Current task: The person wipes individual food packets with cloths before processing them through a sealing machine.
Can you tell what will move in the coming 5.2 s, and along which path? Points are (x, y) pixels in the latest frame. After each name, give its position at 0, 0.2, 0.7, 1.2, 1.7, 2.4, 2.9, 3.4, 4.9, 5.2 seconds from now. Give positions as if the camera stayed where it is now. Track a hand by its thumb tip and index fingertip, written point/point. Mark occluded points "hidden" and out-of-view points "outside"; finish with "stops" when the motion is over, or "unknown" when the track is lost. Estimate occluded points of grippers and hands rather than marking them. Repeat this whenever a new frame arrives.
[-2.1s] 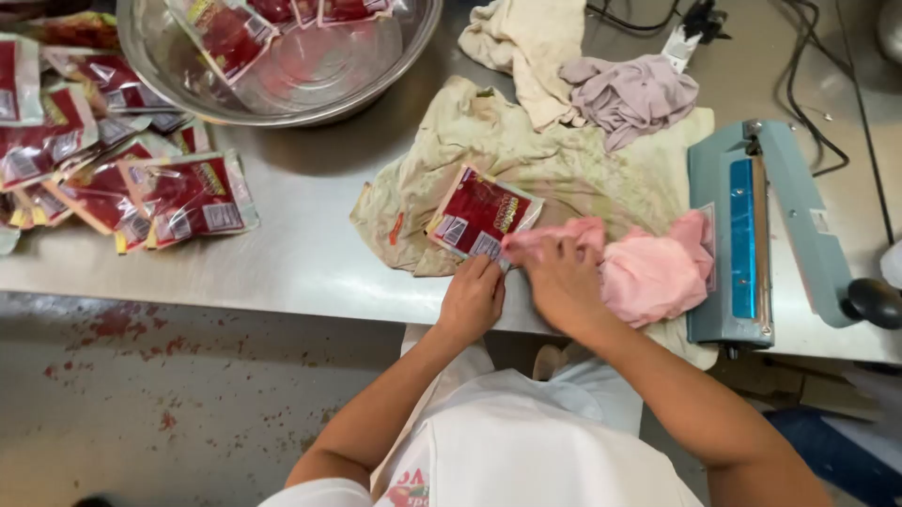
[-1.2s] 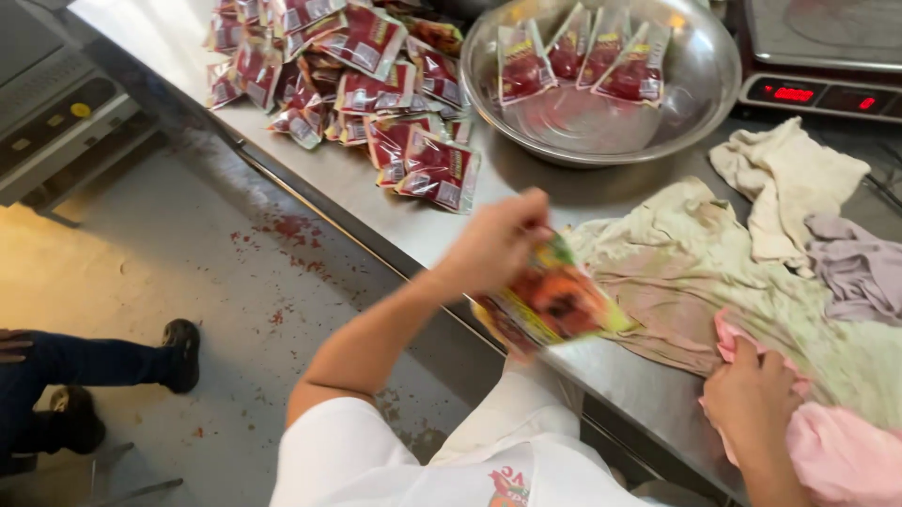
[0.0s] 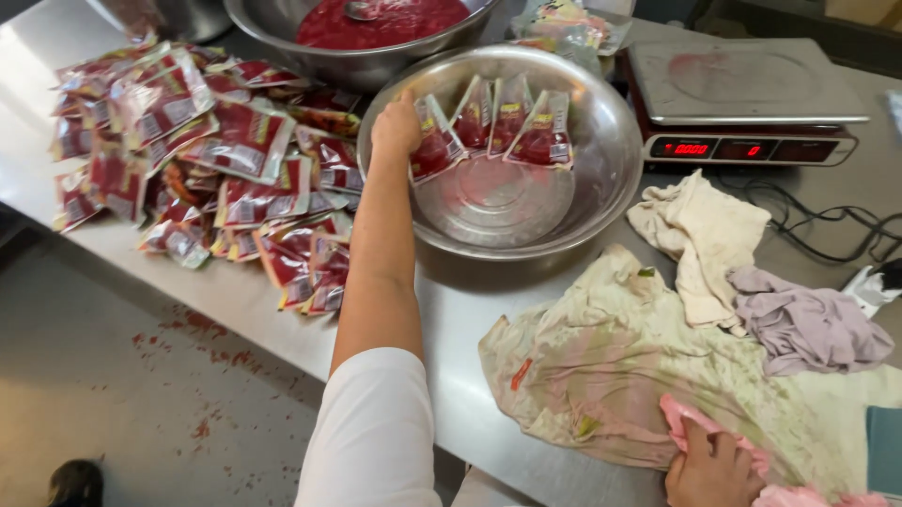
red food packet: (434, 144) (440, 139) (445, 157) (604, 298) (613, 422) (628, 419) (627, 423) (636, 426) (619, 443) (614, 447)
pink cloth: (733, 453) (733, 454) (789, 499) outside outside outside outside outside outside outside
left hand: (410, 121)/(410, 103) (413, 130)/(411, 122) (449, 119)/(449, 118) (608, 273)/(623, 254) (604, 419)/(617, 412) (584, 372)/(594, 374) (580, 380)/(589, 386) (593, 389)/(594, 386) (612, 422)/(606, 424) (621, 429)/(617, 430)
right hand: (683, 454)/(692, 419) (684, 454)/(689, 424) (682, 453)/(689, 426) (660, 423)/(670, 393) (640, 391)/(643, 387) (703, 440)/(704, 444) (687, 436)/(684, 439) (729, 501)/(769, 475) (656, 466)/(681, 457) (639, 487)/(652, 406)

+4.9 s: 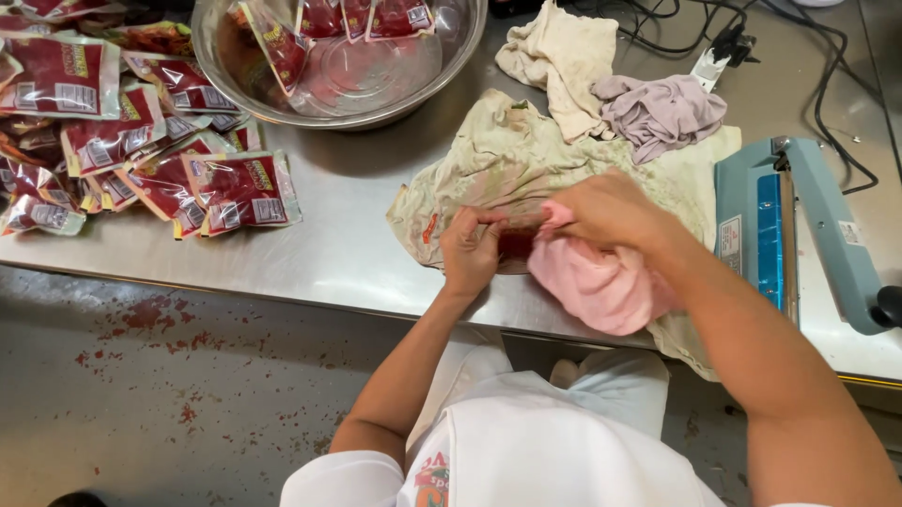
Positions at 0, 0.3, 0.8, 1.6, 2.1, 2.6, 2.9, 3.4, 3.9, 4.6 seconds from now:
red food packet: (517, 237) (517, 245) (526, 243) (542, 239) (542, 234) (530, 237) (631, 238) (760, 332) (750, 248) (741, 240)
pink cloth: (595, 279) (589, 267) (568, 291) (629, 269) (630, 221) (638, 186) stops
left hand: (505, 219)/(500, 221) (517, 225)/(512, 226) (501, 234)/(503, 239) (514, 222)/(510, 220) (504, 220)/(499, 218) (498, 222)/(495, 217) (547, 255)/(590, 238) (718, 309)/(728, 296) (726, 246)/(705, 223) (717, 239)/(703, 221)
right hand: (549, 243)/(569, 231) (527, 250)/(526, 185) (521, 253)/(522, 238) (617, 219)/(625, 210) (607, 217)/(621, 186) (550, 215)/(561, 216) (692, 243)/(693, 257) (831, 338)/(831, 367) (779, 227)/(787, 216) (852, 175)/(825, 188)

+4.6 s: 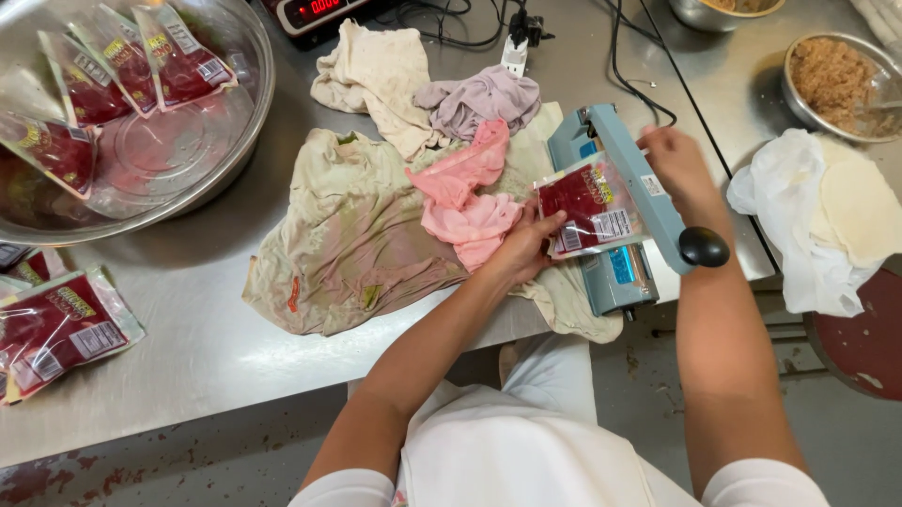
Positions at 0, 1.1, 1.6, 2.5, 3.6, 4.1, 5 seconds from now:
red food packet: (589, 207) (579, 206) (580, 208) (582, 209) (581, 223) (376, 262) (368, 270)
left hand: (569, 214)/(555, 198) (567, 209)/(561, 195) (572, 218)/(561, 195) (573, 220)/(563, 197) (566, 234)/(559, 210) (347, 275)/(334, 229) (375, 259)/(370, 226)
right hand: (650, 127)/(636, 143) (656, 257)/(648, 254) (658, 257)/(649, 259) (666, 260)/(657, 263) (691, 220)/(676, 224) (688, 218)/(677, 219) (686, 222)/(679, 217)

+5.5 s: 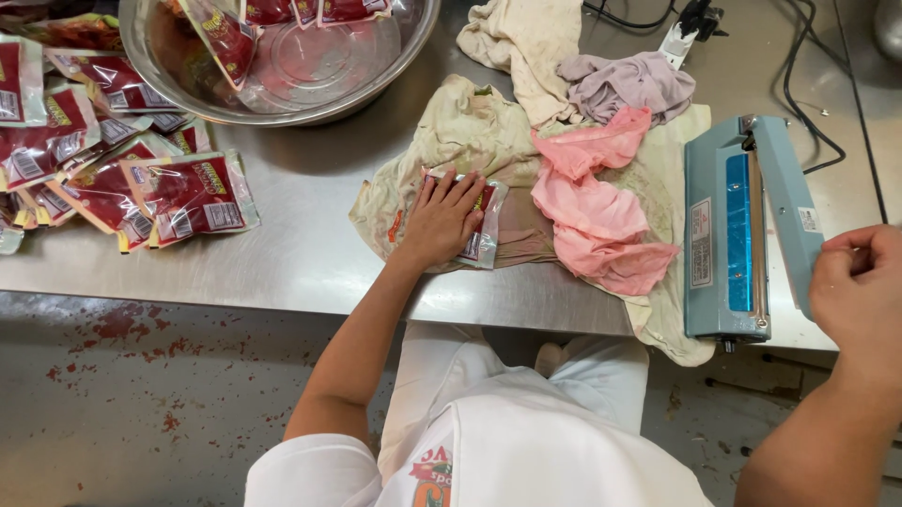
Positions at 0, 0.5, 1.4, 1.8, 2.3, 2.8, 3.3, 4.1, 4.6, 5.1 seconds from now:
red food packet: (468, 218) (464, 216) (453, 215) (439, 232) (451, 214) (430, 230) (441, 209) (455, 215) (451, 210) (449, 209)
pink cloth: (596, 204) (596, 204) (559, 207) (498, 202) (548, 234) (504, 216) (521, 235) (584, 248) (604, 258) (603, 262)
left hand: (481, 212)/(483, 178) (486, 217)/(474, 166) (419, 242)/(403, 239) (412, 239)/(406, 239) (411, 238)/(406, 240) (410, 243)/(406, 244) (411, 243)/(408, 245) (408, 238)/(404, 238) (497, 254)/(479, 230) (478, 241)/(476, 242)
right hand: (840, 254)/(832, 250) (766, 227)/(763, 200) (536, 179)/(541, 149) (419, 204)/(420, 189) (496, 271)/(485, 255) (438, 221)/(424, 210) (459, 263)/(440, 249) (509, 278)/(502, 264) (538, 272)/(516, 251) (530, 279)/(521, 251)

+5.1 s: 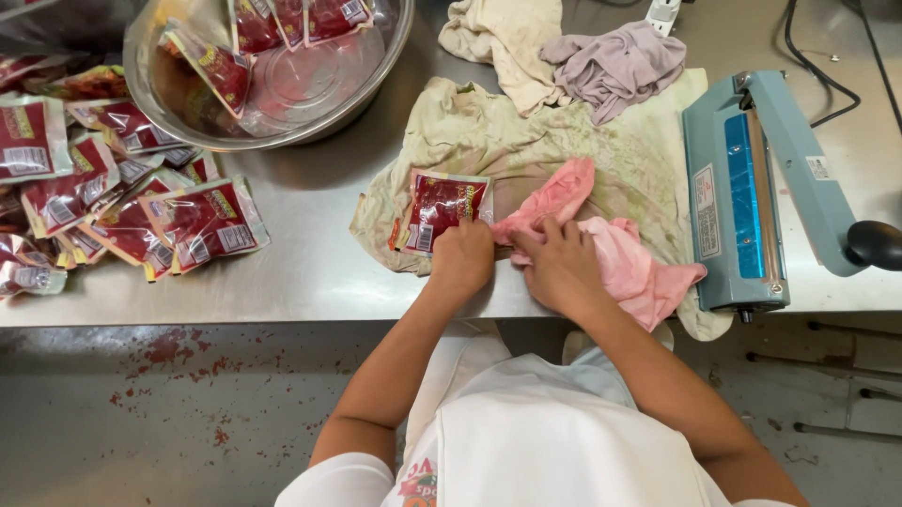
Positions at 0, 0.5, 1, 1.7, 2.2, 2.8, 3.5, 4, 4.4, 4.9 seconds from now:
pink cloth: (603, 246) (618, 247) (586, 255) (581, 232) (588, 253) (585, 243) (605, 257) (584, 241) (579, 238) (584, 249)
left hand: (478, 238)/(476, 240) (476, 231)/(477, 234) (470, 228)/(467, 235) (471, 230)/(470, 238) (478, 223)/(475, 219) (473, 210)/(466, 211) (485, 200)/(481, 201) (479, 190)/(477, 198) (481, 196)/(475, 197) (475, 267)/(473, 272)
right hand: (530, 270)/(518, 244) (539, 256)/(536, 219) (495, 255)/(480, 231) (492, 228)/(489, 220) (499, 265)/(503, 256) (496, 230)/(495, 208) (534, 234)/(533, 199) (496, 226)/(497, 207) (497, 216)/(501, 205) (496, 256)/(493, 245)

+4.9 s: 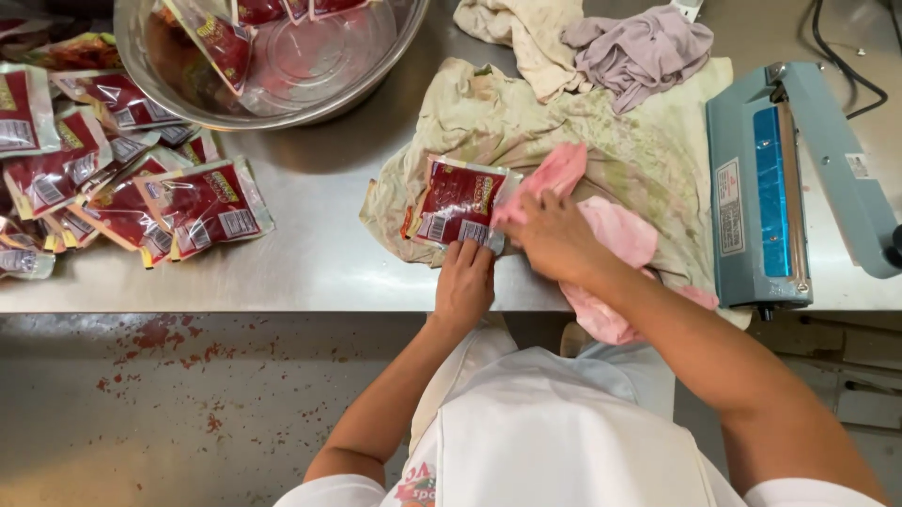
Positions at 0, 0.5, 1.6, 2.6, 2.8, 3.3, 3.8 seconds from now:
red food packet: (462, 204) (457, 194) outside outside outside hidden hidden
red food packet: (221, 49) (221, 49) (208, 45) (344, 21) (483, 140) (512, 204) (516, 202)
pink cloth: (603, 239) (602, 222) (599, 153) (604, 194) (608, 166) stops
left hand: (489, 256)/(487, 262) (486, 242)/(485, 236) (154, 25)/outside outside (440, 127)/(457, 103) (483, 200)/(506, 175) (461, 186)/(469, 187)
right hand: (512, 246)/(507, 234) (523, 208)/(512, 192) (551, 160)/(550, 116) (538, 143)/(538, 107) (516, 160)/(523, 140) (541, 192)/(541, 194) (572, 191)/(565, 203)

